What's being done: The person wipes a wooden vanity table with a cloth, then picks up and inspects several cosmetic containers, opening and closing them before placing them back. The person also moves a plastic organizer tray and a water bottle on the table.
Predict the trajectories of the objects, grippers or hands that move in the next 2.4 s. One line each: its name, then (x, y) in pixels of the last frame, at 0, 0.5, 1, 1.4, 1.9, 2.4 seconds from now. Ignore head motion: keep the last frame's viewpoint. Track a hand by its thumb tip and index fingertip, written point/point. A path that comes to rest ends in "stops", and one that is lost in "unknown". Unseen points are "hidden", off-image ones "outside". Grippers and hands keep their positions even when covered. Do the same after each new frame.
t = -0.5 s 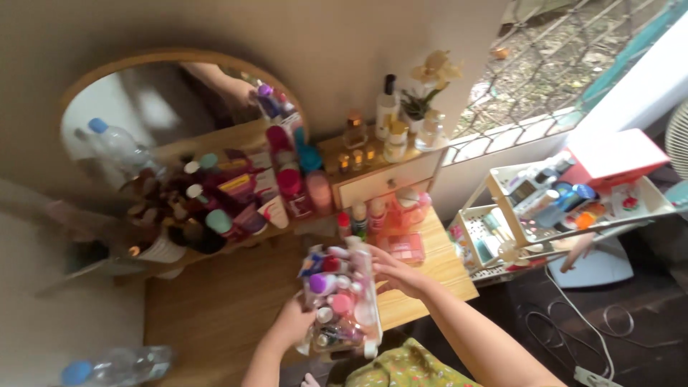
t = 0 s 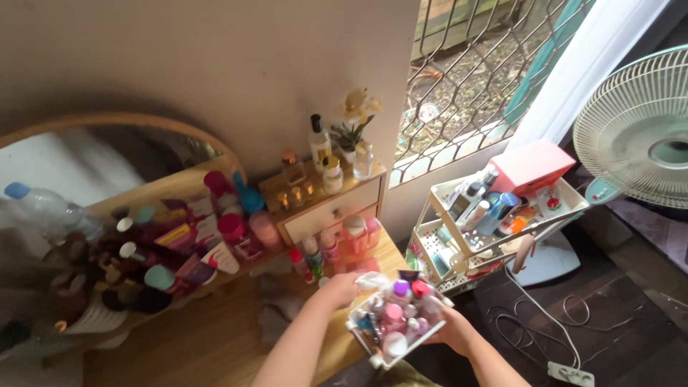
white plastic organizer tray of cosmetics: (398, 317) (415, 278) (393, 267) (370, 276) (363, 270) (363, 270)
white wiping cloth: (371, 282) (368, 263) (297, 284) (247, 317) (315, 275) (317, 275)
left hand: (358, 289)/(363, 285) (369, 289)/(352, 263) (319, 295)/(302, 323) (274, 332)/(258, 333) (298, 277)/(302, 272) (318, 271)/(314, 269)
right hand: (431, 303)/(417, 302) (451, 282)/(441, 263) (422, 266)/(416, 250) (403, 288)/(396, 264) (405, 262)/(415, 247) (390, 245)/(390, 238)

